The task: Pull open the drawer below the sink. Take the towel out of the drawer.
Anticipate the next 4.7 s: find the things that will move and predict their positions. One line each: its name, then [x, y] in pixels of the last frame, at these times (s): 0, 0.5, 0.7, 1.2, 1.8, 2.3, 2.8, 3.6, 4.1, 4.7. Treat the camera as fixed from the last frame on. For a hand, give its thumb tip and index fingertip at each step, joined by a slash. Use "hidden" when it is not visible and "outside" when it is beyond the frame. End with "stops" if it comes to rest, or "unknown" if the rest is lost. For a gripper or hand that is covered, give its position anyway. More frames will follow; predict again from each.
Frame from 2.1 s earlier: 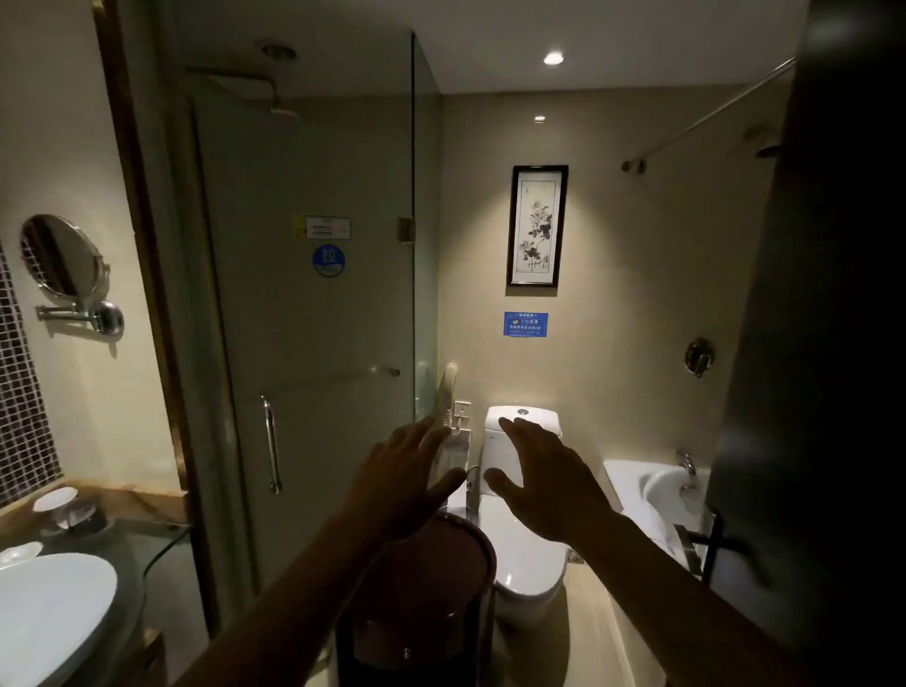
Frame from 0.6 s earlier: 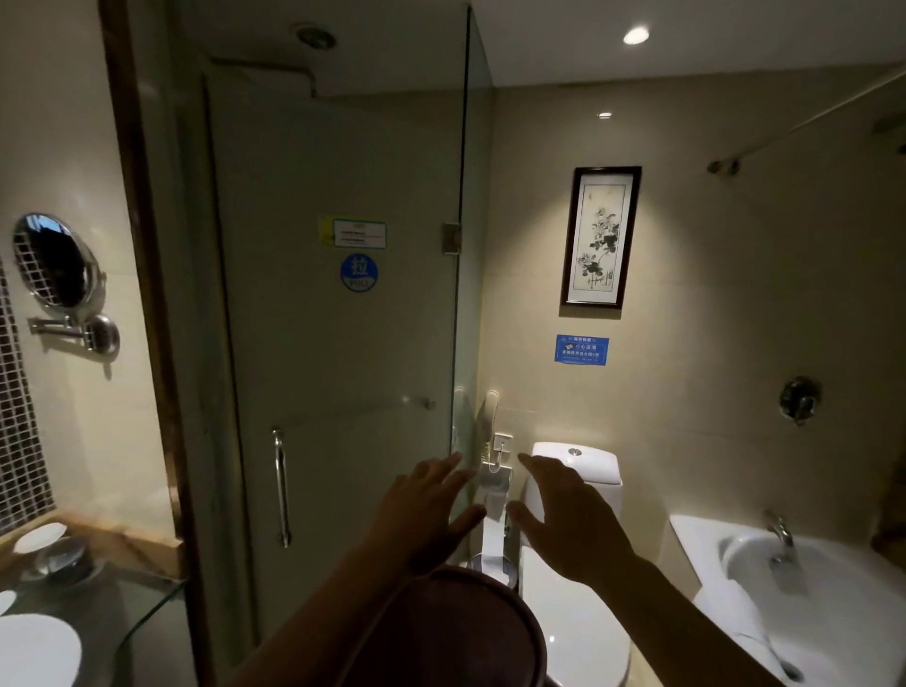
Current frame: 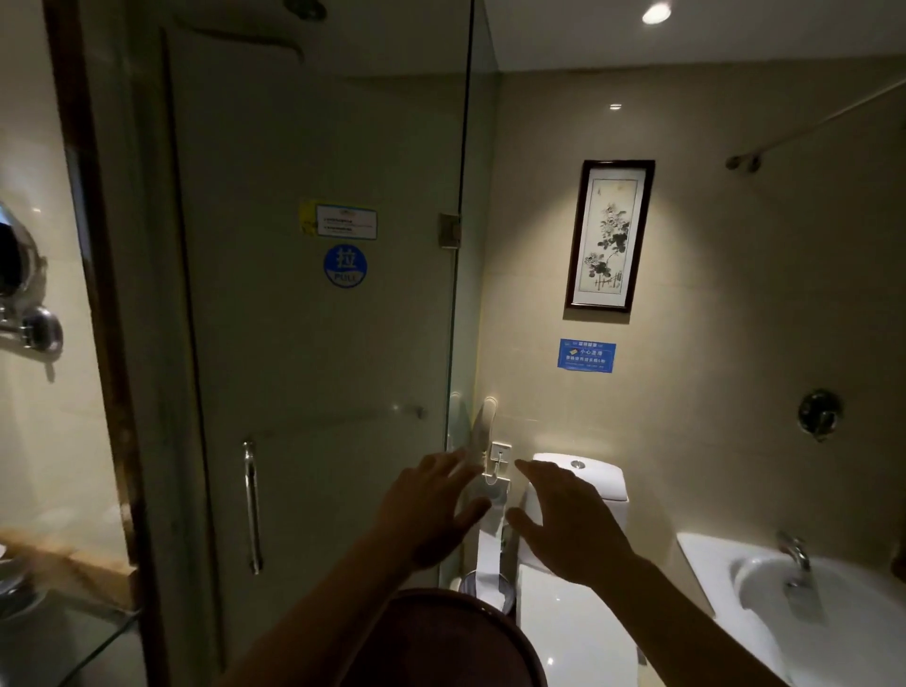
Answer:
left hand: [488, 499]/[484, 460] [470, 457]/[465, 431] [465, 438]/[459, 414] [474, 407]/[469, 391] [457, 373]/[452, 366] [449, 380]/[445, 371] [438, 481]/[433, 464] outside outside outside
right hand: [505, 504]/[517, 457] [484, 467]/[492, 436] [479, 452]/[486, 422] [484, 426]/[490, 401] [463, 393]/[469, 371] [462, 400]/[468, 380] [464, 498]/[468, 473] outside outside outside

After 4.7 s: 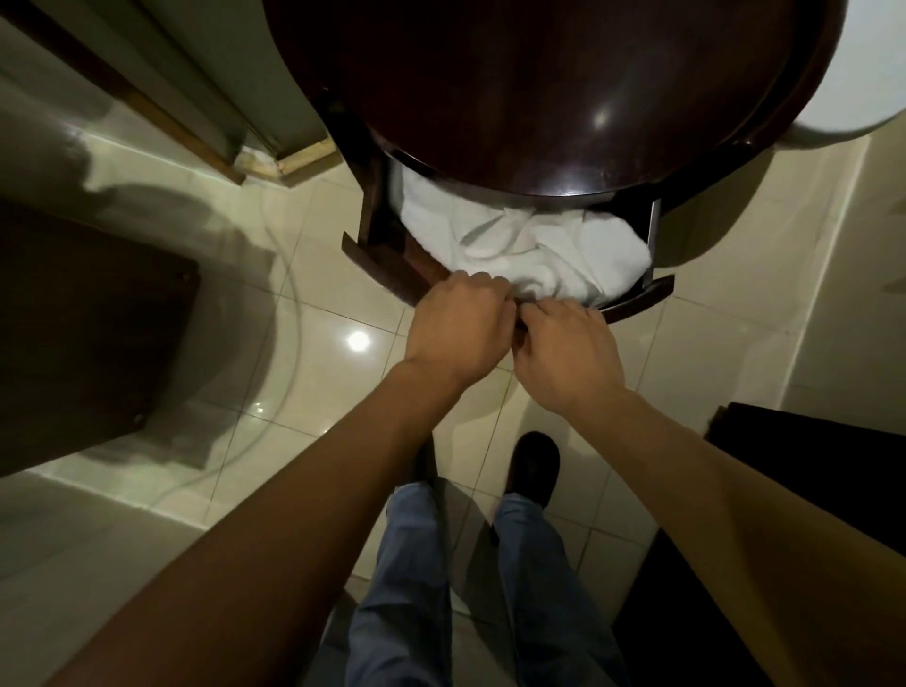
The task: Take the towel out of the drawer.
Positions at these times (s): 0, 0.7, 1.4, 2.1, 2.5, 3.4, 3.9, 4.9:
dark wooden drawer: [507, 262] [497, 329] [495, 343] stops
white towel: [488, 241] [457, 306] [446, 306] [501, 225] outside outside outside outside
white towel: [595, 255] [595, 255] [540, 349] [601, 294] [698, 39] [645, 97] [641, 101] [645, 92]
left hand: [502, 296]/[491, 311] [508, 317]/[500, 266] [470, 344]/[486, 270] [505, 212]/[531, 162] outside outside outside outside
right hand: [522, 335]/[524, 333] [496, 439]/[503, 437] [527, 369]/[513, 295] [594, 265]/[580, 194] outside outside outside outside

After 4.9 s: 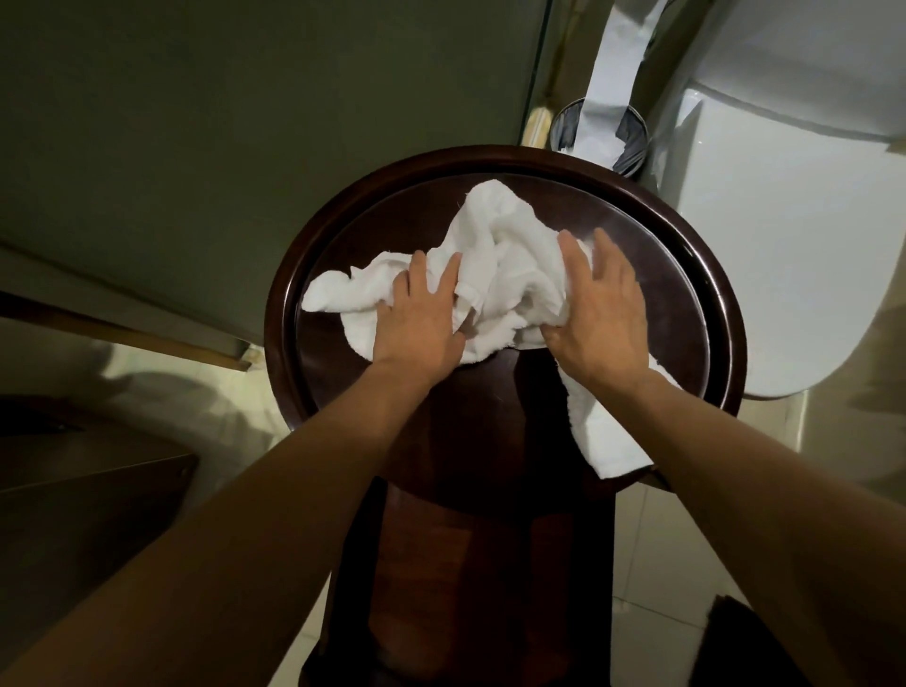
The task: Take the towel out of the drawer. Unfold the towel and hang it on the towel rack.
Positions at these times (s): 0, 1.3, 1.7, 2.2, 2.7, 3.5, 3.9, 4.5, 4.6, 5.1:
dark wooden drawer: [470, 595] [471, 596] [476, 567] [485, 520] [477, 535] hidden hidden hidden hidden hidden
white towel: [446, 283] [434, 269] [434, 269] [434, 269] [434, 269] [457, 281] [397, 265] outside outside outside
white towel: [595, 375] [618, 331] [618, 331] [618, 331] [618, 331] [547, 318] [455, 275] hidden hidden hidden
left hand: [465, 321]/[449, 251] outside/[476, 640] [469, 632]/[486, 536] [469, 499]/[494, 430] [499, 403]/[489, 312] [483, 225]/[469, 219] [368, 222]/[376, 235] outside unknown
right hand: [545, 327]/[570, 237] outside/[476, 650] [489, 638]/[508, 540] [515, 508]/[517, 447] [540, 423]/[582, 353] [512, 234]/[545, 225] [390, 205]/[433, 182] outside unknown

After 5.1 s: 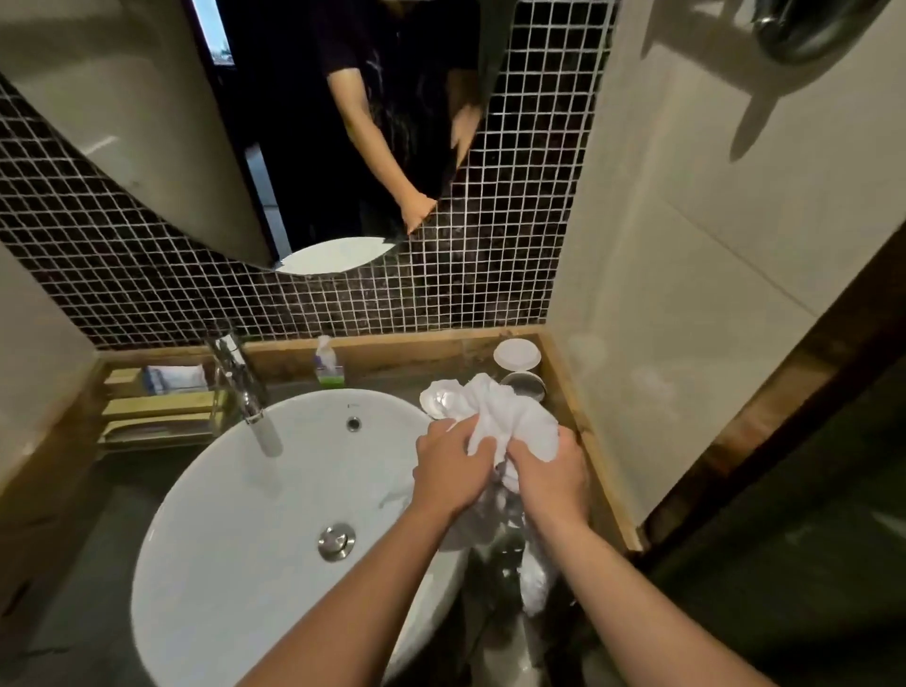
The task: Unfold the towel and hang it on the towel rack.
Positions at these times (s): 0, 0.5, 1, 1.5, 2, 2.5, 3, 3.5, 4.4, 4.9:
white towel: [481, 460] [473, 499] [456, 526] [444, 422] [395, 349] [366, 256] [325, 235] [319, 183] [249, 152] [314, 207]
white towel: [531, 475] [554, 440] [503, 396] [503, 396] hidden hidden hidden hidden hidden hidden
left hand: [486, 431]/[484, 443] [466, 428]/[464, 431] [414, 476]/[418, 474] [398, 307]/[397, 314] [340, 125]/[341, 148] [281, 57]/[274, 41] [256, 56]/[221, 70] [121, 28]/[124, 55] outside outside
right hand: [510, 436]/[540, 422] [500, 441]/[489, 410] [453, 444]/[447, 432] [407, 317]/[401, 317] [354, 161]/[347, 162] outside outside outside outside outside

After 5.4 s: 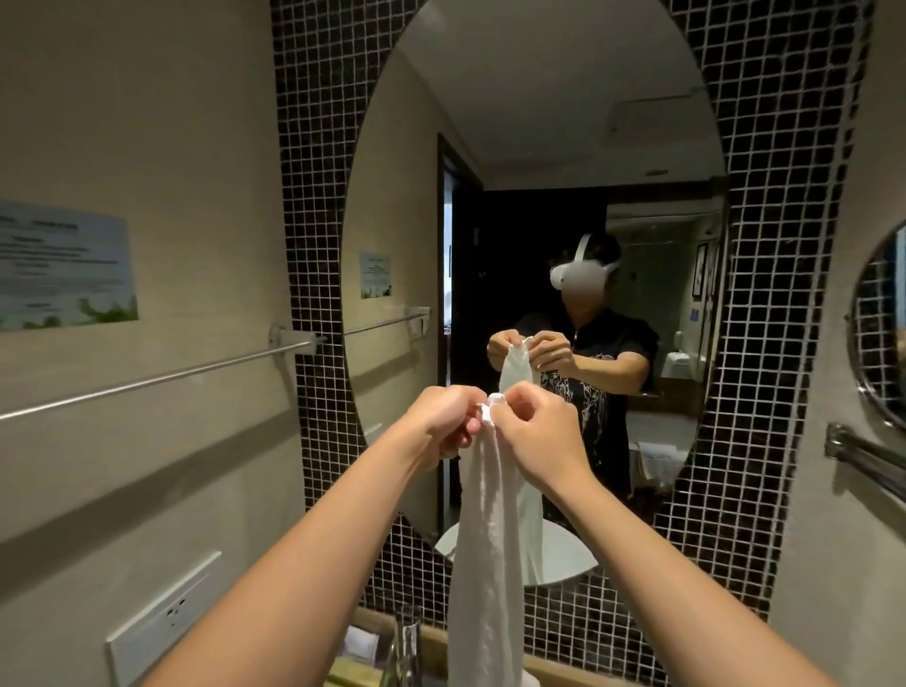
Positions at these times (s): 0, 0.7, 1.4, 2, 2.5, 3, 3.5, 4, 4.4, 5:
white towel: [487, 559] [469, 568] [443, 543] [417, 526] [337, 479] [86, 476] [80, 543] [64, 535] [39, 553] [54, 575]
left hand: [484, 408]/[482, 415] [459, 411]/[461, 420] [432, 465]/[442, 470] [346, 417]/[364, 428] [256, 340]/[289, 316] outside/[9, 262] [23, 415]/[15, 356] outside [19, 380]/outside outside
right hand: [497, 398]/[497, 420] [457, 425]/[464, 429] [460, 407]/[457, 416] [467, 387]/[464, 398] [393, 310]/[390, 314] [154, 264]/[152, 257] [46, 361]/[77, 314] [38, 376]/[33, 383] [35, 338]/[60, 346] [119, 459]/[117, 464]

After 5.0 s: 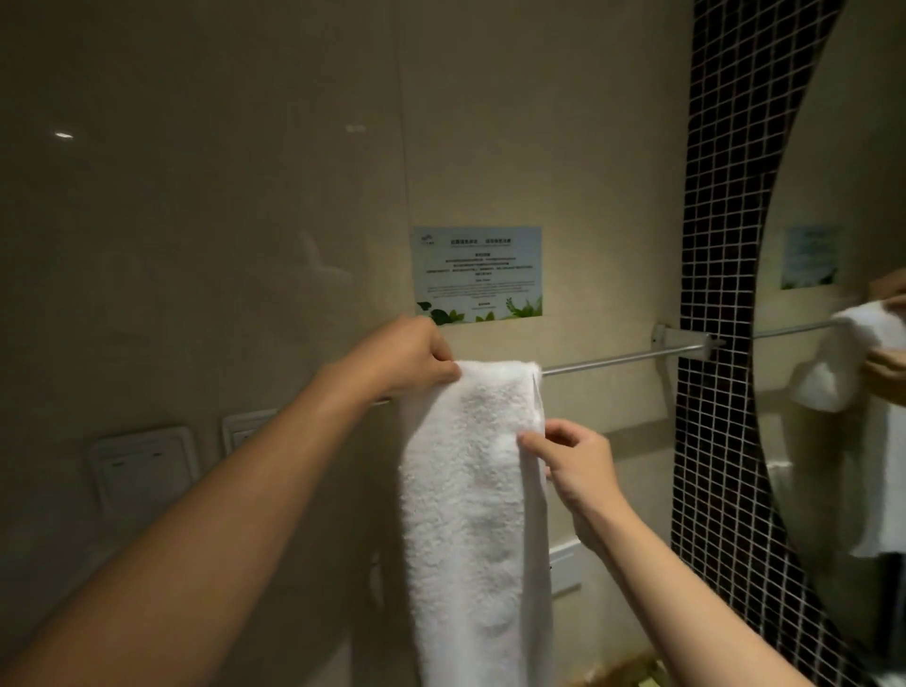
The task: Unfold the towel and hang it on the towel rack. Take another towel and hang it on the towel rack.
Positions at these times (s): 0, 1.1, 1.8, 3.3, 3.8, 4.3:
white towel: [476, 517] [502, 508] [477, 501] [468, 542] [468, 542] hidden
left hand: [460, 371]/[452, 378] [470, 352]/[466, 356] [457, 339]/[449, 347] [609, 451]/[612, 403] outside unknown
right hand: [520, 437]/[518, 440] [531, 436]/[532, 442] [522, 435]/[509, 439] [641, 545]/[648, 509] outside unknown

